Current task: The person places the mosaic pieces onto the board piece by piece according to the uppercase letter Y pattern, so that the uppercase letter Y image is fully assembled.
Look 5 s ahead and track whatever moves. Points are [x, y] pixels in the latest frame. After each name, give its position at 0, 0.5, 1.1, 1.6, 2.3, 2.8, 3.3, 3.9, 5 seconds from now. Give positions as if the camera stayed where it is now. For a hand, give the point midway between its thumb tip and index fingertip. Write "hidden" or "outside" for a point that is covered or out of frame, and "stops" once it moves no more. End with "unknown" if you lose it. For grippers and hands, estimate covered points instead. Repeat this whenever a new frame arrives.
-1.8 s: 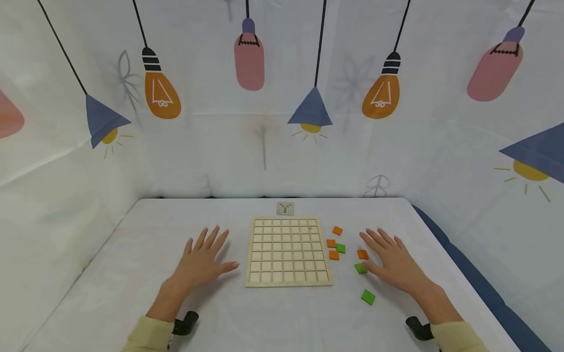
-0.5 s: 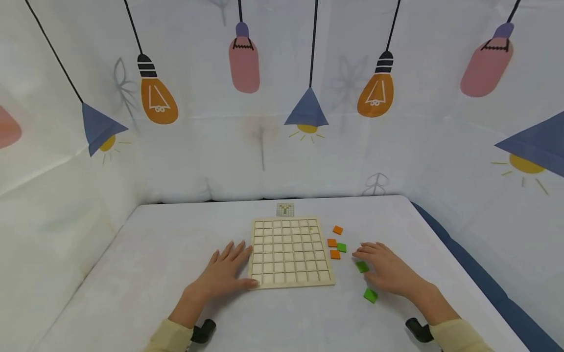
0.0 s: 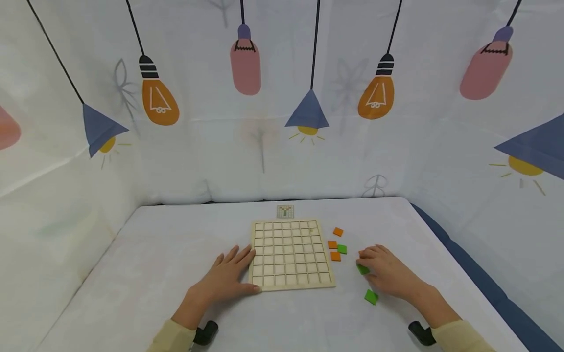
green square mosaic tile: [363, 269] [362, 268] [360, 266] [355, 265] [344, 262] [331, 261] [318, 260] [307, 259] [294, 262]
right hand: [366, 273] [365, 273] [363, 273] [358, 270] [347, 267] [334, 267] [320, 265] [308, 265] [296, 268]

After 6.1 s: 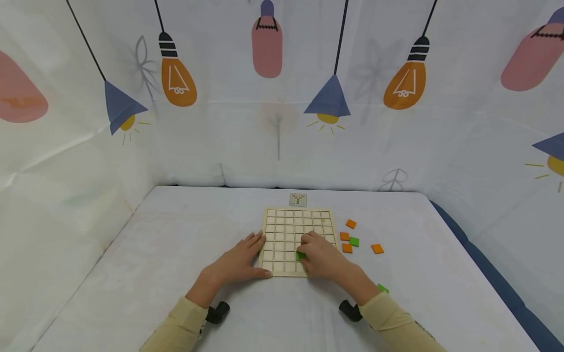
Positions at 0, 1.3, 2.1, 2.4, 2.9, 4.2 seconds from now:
right hand: [302, 262] [317, 266] [337, 271] [345, 274] [359, 280] [383, 297]

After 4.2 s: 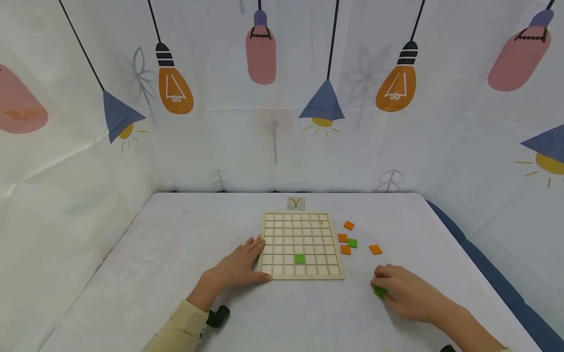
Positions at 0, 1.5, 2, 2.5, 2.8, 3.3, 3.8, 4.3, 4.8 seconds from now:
green square mosaic tile: [380, 290] [380, 292] [376, 284] [367, 275] [360, 270] [348, 265] [339, 262] [329, 258] [321, 255]
right hand: [380, 297] [380, 301] [376, 293] [368, 282] [361, 278] [349, 270] [341, 269] [332, 264] [322, 261]

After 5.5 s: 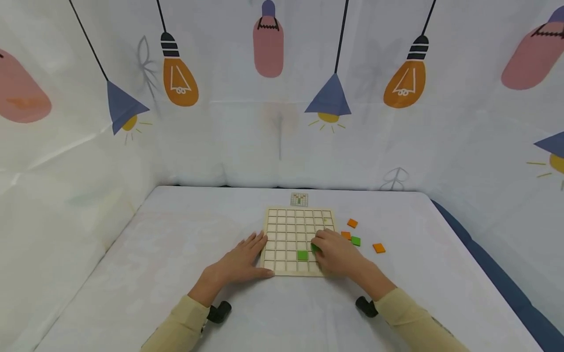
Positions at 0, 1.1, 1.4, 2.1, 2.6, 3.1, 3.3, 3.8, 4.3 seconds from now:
green square mosaic tile: [316, 247] [304, 245] stops
right hand: [315, 252] [304, 250] [303, 250] [302, 250] [303, 250] [309, 252] [314, 252] [321, 249] [331, 246]

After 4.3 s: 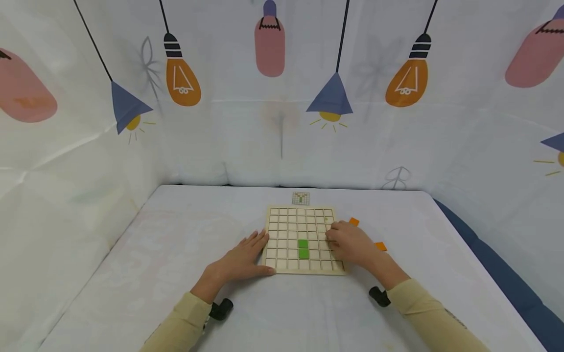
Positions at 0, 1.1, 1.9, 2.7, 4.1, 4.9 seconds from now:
right hand: [332, 245] [351, 242] [357, 243] [364, 243] [364, 244] [355, 244]

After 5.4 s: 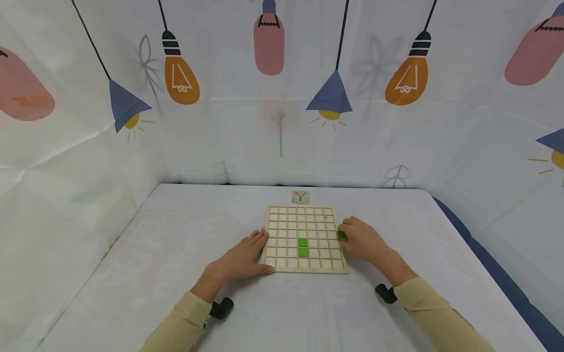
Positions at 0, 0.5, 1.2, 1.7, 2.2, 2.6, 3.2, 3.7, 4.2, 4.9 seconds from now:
green square mosaic tile: [342, 236] [334, 233] [321, 231] [313, 232] [307, 232] [304, 232] stops
right hand: [345, 240] [336, 237] [322, 236] [314, 236] [309, 237] [305, 236] [302, 235] [303, 236] [304, 235] [309, 238]

